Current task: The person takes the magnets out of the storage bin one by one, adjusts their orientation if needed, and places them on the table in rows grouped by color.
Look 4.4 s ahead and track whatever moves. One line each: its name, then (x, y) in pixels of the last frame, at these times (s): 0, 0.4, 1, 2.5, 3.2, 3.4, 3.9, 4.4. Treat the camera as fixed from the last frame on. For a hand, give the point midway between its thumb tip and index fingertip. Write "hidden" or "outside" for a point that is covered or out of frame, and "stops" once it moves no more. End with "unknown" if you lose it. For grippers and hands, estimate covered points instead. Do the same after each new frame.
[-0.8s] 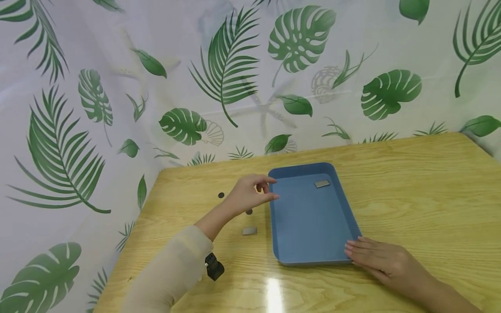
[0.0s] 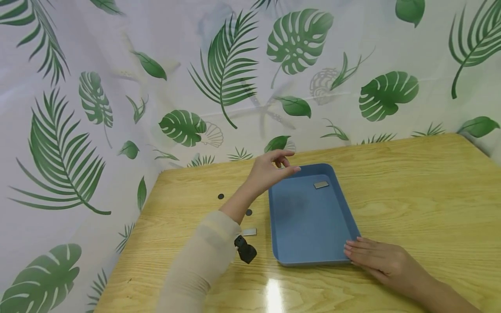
silver rectangular magnet: (321, 184) (321, 184) (321, 184) (327, 190) (328, 193) (325, 192) (321, 195) (315, 198)
left hand: (301, 160) (308, 153) (317, 157) (325, 185) (326, 191) (324, 188) (322, 191) (318, 196)

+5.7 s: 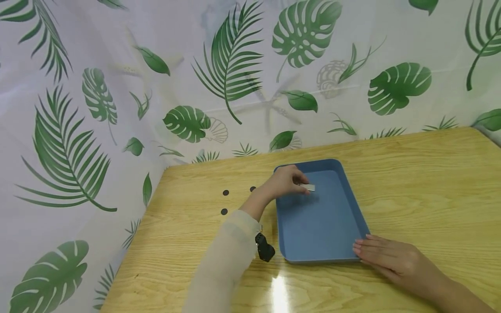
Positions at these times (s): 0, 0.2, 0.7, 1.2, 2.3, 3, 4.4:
silver rectangular magnet: (308, 187) (308, 188) (298, 192) (275, 205) (219, 211) (217, 222) hidden
left hand: (312, 186) (311, 188) (303, 192) (283, 202) (233, 209) (230, 218) unknown

